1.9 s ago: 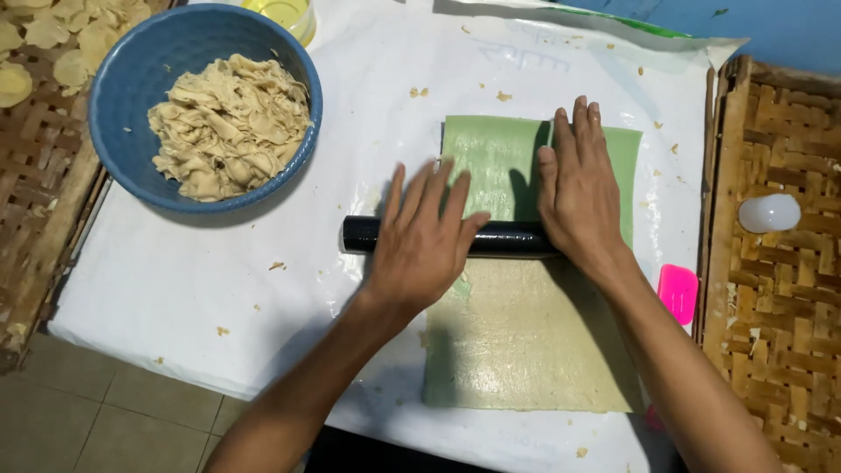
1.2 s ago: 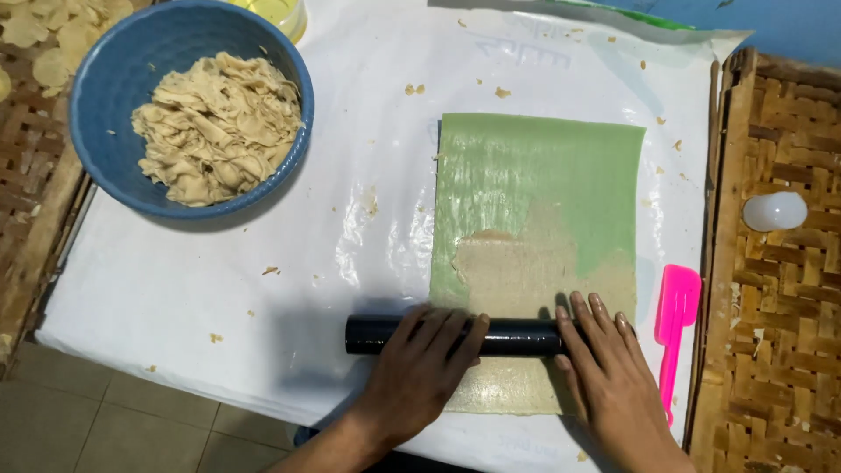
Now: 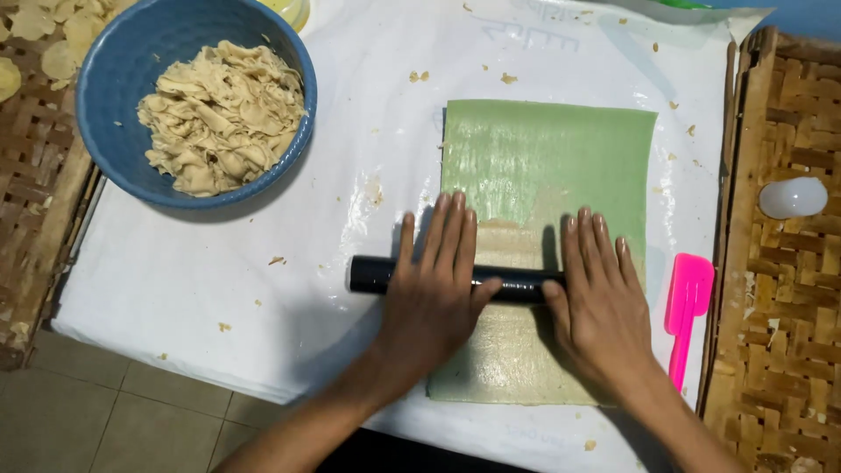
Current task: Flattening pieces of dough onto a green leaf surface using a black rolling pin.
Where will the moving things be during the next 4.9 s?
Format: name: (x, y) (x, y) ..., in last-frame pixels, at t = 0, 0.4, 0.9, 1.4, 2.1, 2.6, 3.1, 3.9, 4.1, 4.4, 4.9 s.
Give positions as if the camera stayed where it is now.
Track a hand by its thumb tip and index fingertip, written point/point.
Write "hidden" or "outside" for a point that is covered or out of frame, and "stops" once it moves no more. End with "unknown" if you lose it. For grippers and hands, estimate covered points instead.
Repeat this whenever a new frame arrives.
black rolling pin: (494, 284) (504, 324) (517, 269) (512, 296) (514, 278) (505, 213) (515, 263) (516, 176) (515, 159) (518, 174) (498, 292)
left hand: (502, 278)/(468, 212) (449, 342)/(471, 298) (507, 253)/(470, 192) (493, 320)/(467, 258) (507, 286)/(471, 218) (492, 120)/(454, 65) (467, 272)/(480, 234) (500, 92)/(454, 33) (503, 126)/(485, 103) (489, 195)/(486, 145) (481, 309)/(459, 245)
right hand: (543, 282)/(572, 219) (549, 368)/(575, 304) (547, 260)/(571, 201) (527, 326)/(565, 263) (531, 289)/(559, 226) (543, 121)/(568, 75) (558, 260)/(569, 207) (551, 104)/(578, 57) (594, 42)/(606, 16) (667, 123)/(636, 100) (554, 309)/(576, 241)

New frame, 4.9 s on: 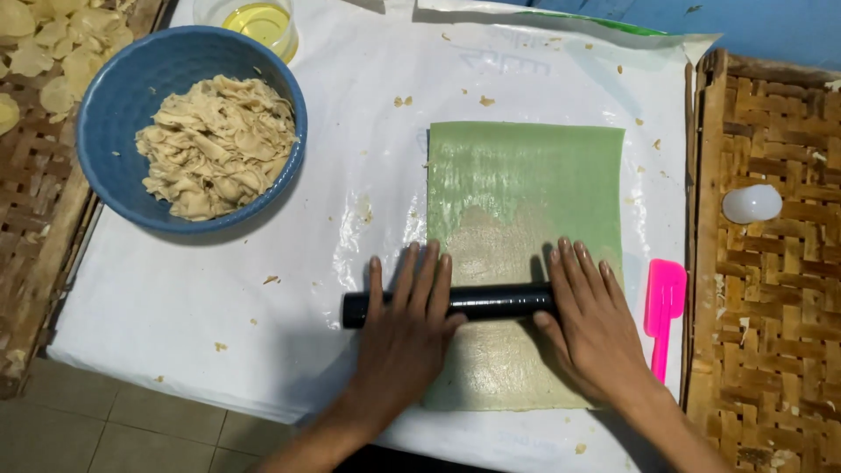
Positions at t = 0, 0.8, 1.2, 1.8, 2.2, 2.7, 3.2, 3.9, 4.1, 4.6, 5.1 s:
black rolling pin: (481, 302) (478, 304) (492, 306) (510, 207) (509, 212) (441, 121) (401, 128) (400, 127) (401, 128) (400, 130) (398, 137)
pink spatula: (661, 326) (661, 326) (661, 326) (661, 326) (661, 326) (661, 326) (681, 335) (445, 329) (448, 330) (459, 351) (470, 393)
left hand: (465, 318)/(442, 259) (448, 328)/(437, 283) (451, 312)/(462, 283) (504, 142)/(470, 93) (478, 239)/(485, 190) (423, 162)/(401, 121) (404, 158)/(377, 122) (395, 154)/(371, 127) (396, 155)/(373, 127) (399, 158)/(376, 130) (400, 160)/(377, 132)
right hand: (533, 315)/(549, 251) (532, 321)/(557, 255) (550, 330)/(572, 273) (562, 145)/(579, 112) (505, 412)/(508, 307) (515, 468)/(507, 331) (692, 359)/(722, 376) (502, 355)/(492, 303) (494, 355)/(492, 301) (501, 383)/(499, 328) (508, 441)/(501, 381)

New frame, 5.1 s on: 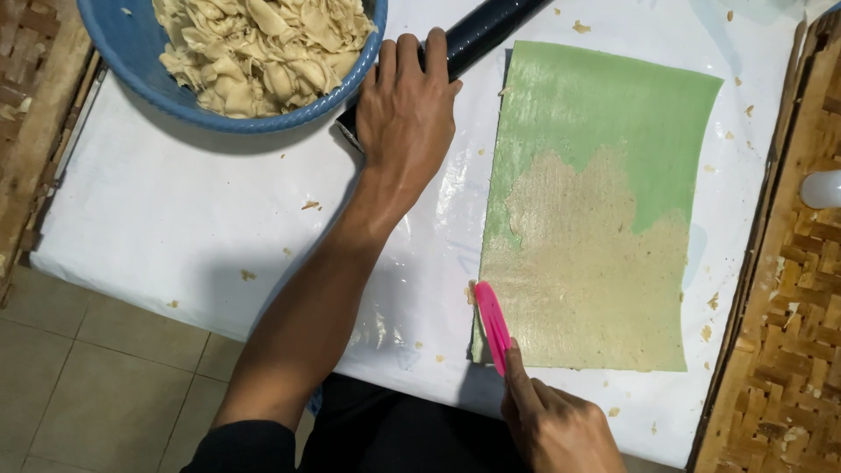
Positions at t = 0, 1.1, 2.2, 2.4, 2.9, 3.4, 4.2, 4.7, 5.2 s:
black rolling pin: (457, 50) (458, 39) (464, 30) (462, 24) (477, 16) (471, 11) (468, 24) (546, 148) (514, 244)
pink spatula: (501, 352) (733, 262) stops
small piece of dough: hidden hidden hidden hidden outside (401, 1) (516, 231) (525, 218) (525, 218)
left hand: (450, 81)/(435, 37) (444, 74)/(431, 32) (447, 65)/(432, 23) (439, 72)/(426, 60) (441, 64)/(422, 47) (449, 75)/(430, 65) (448, 73)/(431, 24) (494, 180)/(499, 124) (475, 258)/(493, 217)
right hand: (518, 400)/(519, 341) (465, 319)/(474, 276) (520, 212)/(510, 173) (392, 45)/(389, 7) outside (414, 11)/outside (522, 246)/(522, 229) (528, 278)/(527, 241) (558, 269)/(563, 219)

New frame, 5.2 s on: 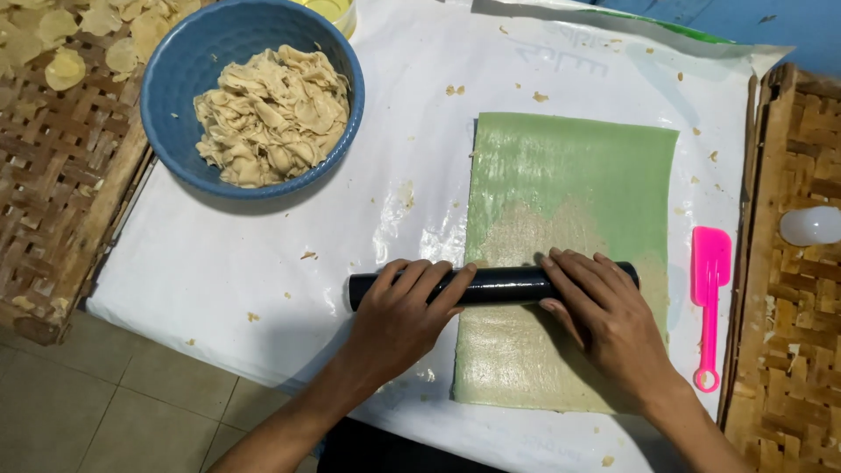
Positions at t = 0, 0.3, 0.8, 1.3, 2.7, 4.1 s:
black rolling pin: (494, 285) (488, 296) (491, 280) (489, 287) (500, 249) (492, 263)
left hand: (458, 299)/(470, 262) (452, 321)/(462, 275) (479, 291)/(450, 227) (478, 302)/(447, 241) (469, 216)/(452, 160) (479, 233)/(451, 180)
right hand: (540, 307)/(541, 260) (539, 319)/(541, 275) (533, 286)/(552, 223) (533, 292)/(550, 235) (532, 224)/(548, 177) (528, 234)/(546, 182)

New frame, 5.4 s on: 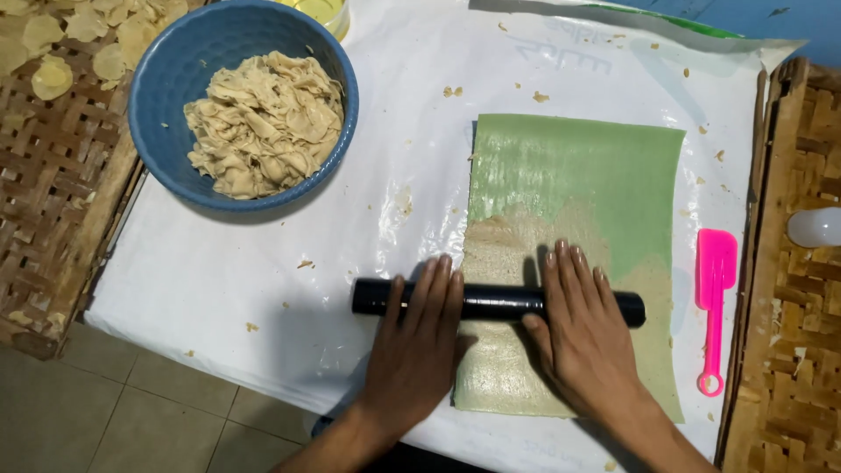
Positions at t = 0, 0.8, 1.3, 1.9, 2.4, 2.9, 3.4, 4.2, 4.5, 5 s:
black rolling pin: (498, 304) (512, 311) (519, 259) (516, 272) (524, 285) (522, 267) (526, 202) (531, 179) (525, 237) (527, 162)
left hand: (475, 338)/(457, 275) (466, 322)/(472, 287) (499, 228)/(475, 169) (506, 254)/(474, 189) (501, 293)/(482, 226) (499, 268)/(467, 206) (503, 122)/(465, 71) (476, 199)/(479, 162) (488, 245)/(479, 192) (507, 147)/(493, 103)
right hand: (526, 316)/(554, 255) (528, 346)/(552, 286) (534, 232)/(556, 179) (525, 258)/(554, 201) (534, 278)/(563, 220) (511, 277)/(540, 218) (545, 122)/(565, 81) (542, 184)/(550, 147) (522, 244)/(536, 187) (590, 68)/(580, 50)

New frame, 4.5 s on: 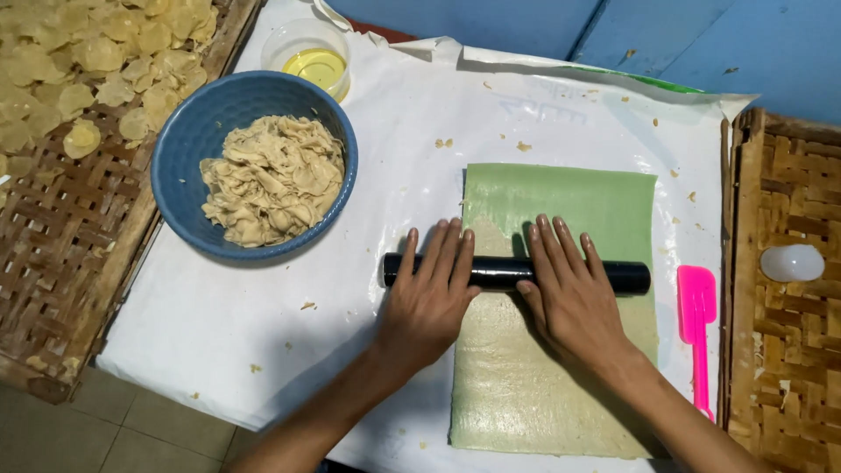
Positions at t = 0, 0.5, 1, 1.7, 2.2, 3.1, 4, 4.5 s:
black rolling pin: (516, 273) (516, 205) (501, 317) (513, 243) (506, 255) (411, 136) (418, 142) (416, 149)
pink spatula: (698, 336) (698, 336) (698, 336) (698, 336) (711, 340) (469, 265) (475, 305) (481, 339)
left hand: (482, 282)/(472, 232) (497, 191)/(482, 153) (486, 328)/(475, 289) (502, 163)/(466, 116) (474, 272)/(478, 229) (399, 156)/(413, 158) (407, 164)/(422, 163) (407, 167)/(421, 167)
right hand: (515, 280)/(525, 227) (566, 123)/(558, 107) (580, 334)/(583, 277) (611, 149)/(613, 117) (705, 351)/(738, 361) (512, 277)/(501, 245) (501, 328)/(507, 284) (500, 375)/(507, 322)

